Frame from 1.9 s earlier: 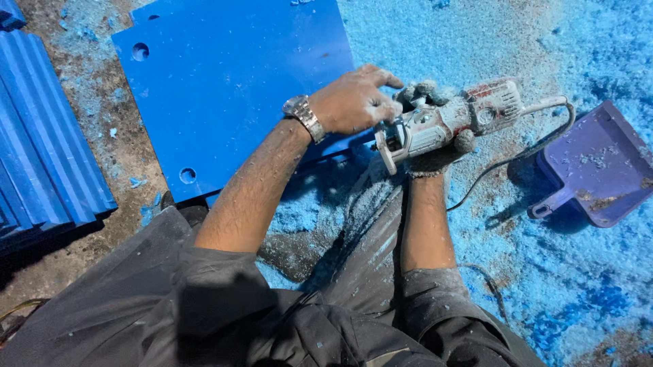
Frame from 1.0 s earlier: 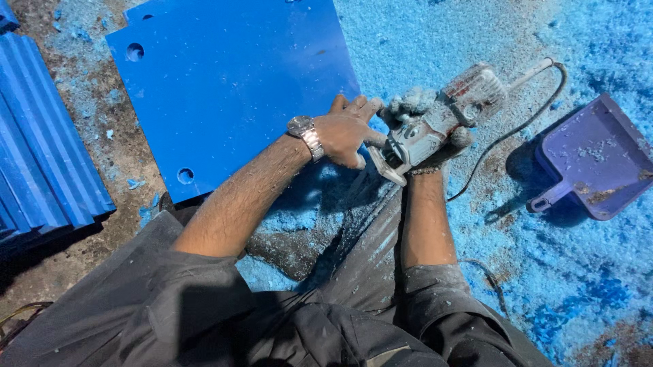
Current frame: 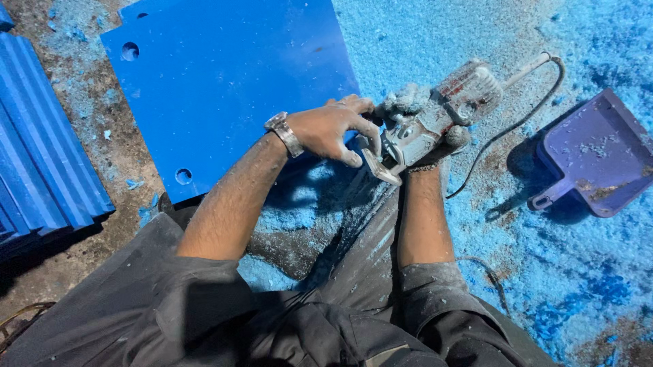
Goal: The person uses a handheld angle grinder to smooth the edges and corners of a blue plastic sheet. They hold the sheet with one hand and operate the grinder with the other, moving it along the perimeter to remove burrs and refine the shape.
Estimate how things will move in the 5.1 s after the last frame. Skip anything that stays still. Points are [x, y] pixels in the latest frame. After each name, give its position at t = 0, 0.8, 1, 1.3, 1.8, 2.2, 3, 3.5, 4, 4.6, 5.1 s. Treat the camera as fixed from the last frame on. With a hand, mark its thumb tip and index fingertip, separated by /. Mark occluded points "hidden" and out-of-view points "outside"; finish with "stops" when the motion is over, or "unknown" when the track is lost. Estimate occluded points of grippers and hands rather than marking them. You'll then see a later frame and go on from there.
dusty grey corded grinder: [437, 119] [430, 119] [435, 121] [431, 118] [417, 115] [419, 117] [409, 125] [408, 129] [409, 126] [423, 117] [406, 124]
blue plastic sheet with four holes: [234, 71] [234, 71] [234, 71] [234, 71] [234, 71] [234, 71] [234, 71] [234, 71] [234, 71] [235, 93] [226, 81]
left hand: [356, 169]/[371, 151] [373, 154]/[362, 150] [378, 128]/[367, 127] [372, 152]/[363, 141] [365, 150]/[355, 139] [344, 72]/[349, 29] [418, 157]/[429, 102] [417, 152]/[434, 101] [419, 152]/[423, 97] [353, 159]/[346, 138] [336, 151]/[333, 123]

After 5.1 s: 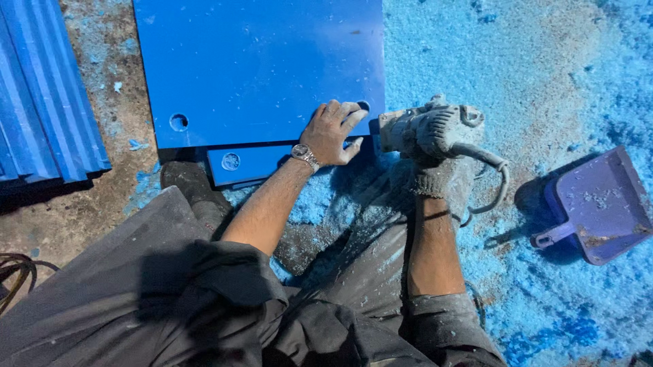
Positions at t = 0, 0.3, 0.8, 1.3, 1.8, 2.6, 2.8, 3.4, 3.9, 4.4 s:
dusty grey corded grinder: [428, 129] [425, 128] [419, 128] [420, 128] [424, 127] [420, 127] [420, 127] [423, 121] [425, 117] [427, 112]
left hand: [357, 142]/[362, 112] [353, 155]/[370, 111] [375, 144]/[375, 114] [367, 141]/[375, 111] [367, 145]/[378, 109] [344, 122]/[363, 114] [350, 122]/[365, 115] [353, 121]/[366, 116] [357, 127]/[367, 117] [360, 137]/[367, 117]
right hand: [408, 141]/[420, 127] [398, 144]/[409, 130] [396, 142]/[407, 129] [396, 141]/[406, 129] [397, 141]/[406, 130] [396, 138]/[402, 131] [397, 140]/[405, 133] [396, 135]/[402, 130] [397, 129]/[406, 123] [400, 122]/[410, 117]

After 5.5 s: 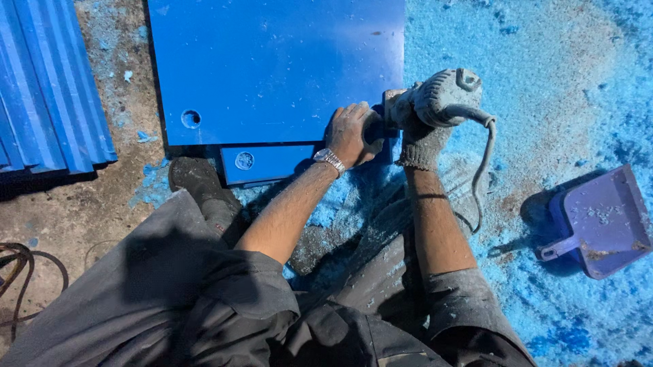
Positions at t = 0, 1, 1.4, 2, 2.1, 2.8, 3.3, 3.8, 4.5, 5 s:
dusty grey corded grinder: [434, 102] [438, 88] [441, 82] [442, 73] [441, 71] [441, 64] [442, 59] [444, 53] [447, 43] [449, 37]
left hand: [373, 145]/[367, 111] [370, 152]/[362, 135] [375, 147]/[369, 131] [383, 147]/[381, 121] [383, 147]/[381, 122] [381, 151]/[379, 126] [379, 150]/[377, 125] [381, 149]/[379, 121] [383, 151]/[380, 123] [384, 153]/[379, 124]
right hand: [409, 105]/[417, 102] [414, 93]/[421, 92] [417, 88]/[421, 85] [414, 79]/[421, 78] [412, 79]/[418, 80] [413, 73]/[423, 70] [413, 66]/[426, 61] [418, 59]/[428, 54] [416, 48]/[430, 43] [419, 43]/[429, 40]

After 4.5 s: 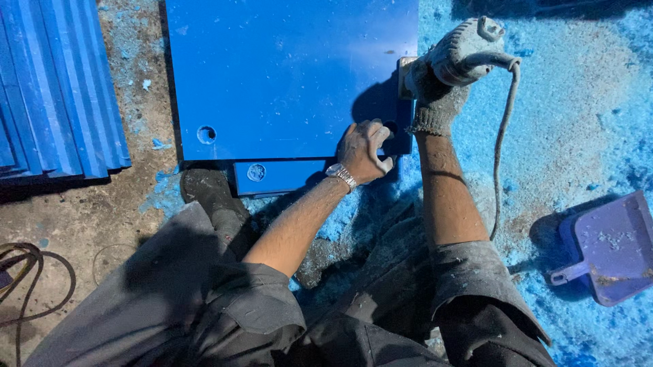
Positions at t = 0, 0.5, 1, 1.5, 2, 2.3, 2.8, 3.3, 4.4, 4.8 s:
dusty grey corded grinder: [452, 60] [454, 55] [454, 66] [431, 144] [428, 147] [429, 150] [432, 145] [437, 141] [440, 127] [438, 123]
blue plastic sheet with four holes: [294, 55] [294, 57] [296, 69] [294, 118] stops
left hand: [389, 162]/[386, 135] [390, 164]/[386, 136] [389, 173]/[385, 148] [374, 221]/[374, 202] [360, 109]/[355, 51] [367, 106]/[369, 27] stops
right hand: [422, 64]/[436, 60] [425, 60]/[435, 57] [424, 70]/[434, 65] [408, 149]/[417, 143] [409, 154]/[413, 147] [407, 155]/[410, 150] [409, 151]/[414, 146] [413, 144]/[415, 139] [412, 132]/[420, 126] [412, 126]/[421, 120]

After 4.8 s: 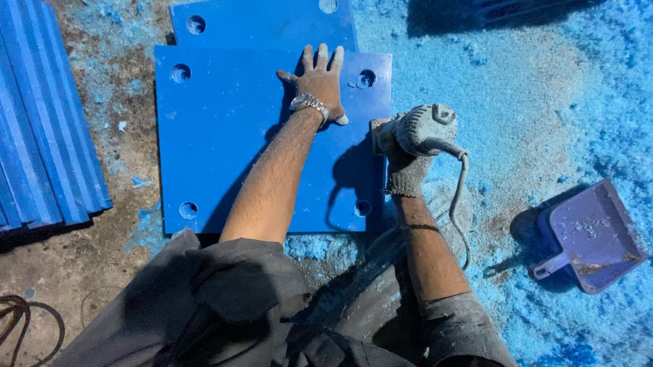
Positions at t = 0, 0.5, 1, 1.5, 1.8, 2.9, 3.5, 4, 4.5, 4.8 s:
dusty grey corded grinder: [416, 131] [413, 126] [408, 125] [407, 118] [406, 115] [419, 98] [424, 90] [425, 84] [423, 81] [423, 76]
right hand: [392, 136]/[400, 130] [385, 132]/[396, 123] [387, 129]/[395, 124] [388, 127]/[397, 119] [387, 125]/[395, 121] [391, 104]/[404, 94] [395, 95]/[407, 88] [393, 93]/[407, 82] [393, 88]/[407, 79] [392, 85]/[407, 79]

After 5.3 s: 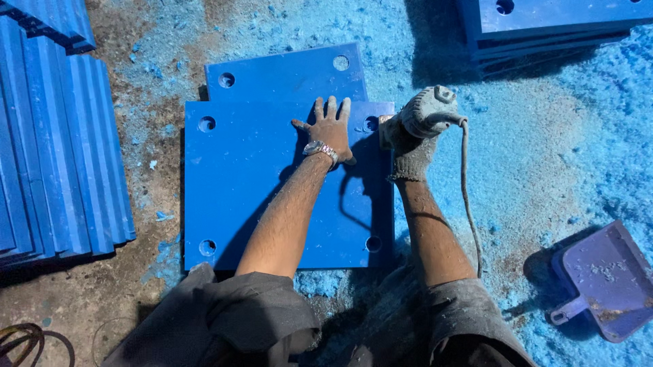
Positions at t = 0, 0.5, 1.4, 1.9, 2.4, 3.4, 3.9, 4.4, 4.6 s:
dusty grey corded grinder: [419, 116] [421, 111] [423, 99] [423, 94] [423, 88] [423, 82] [424, 79] [432, 93] [429, 82]
right hand: [392, 123]/[405, 118] [395, 118]/[409, 112] [393, 110]/[417, 102] [393, 104]/[415, 96] [395, 98]/[417, 90] [394, 92]/[415, 86] [393, 90]/[420, 81] [401, 98]/[418, 93] [406, 89]/[421, 82]

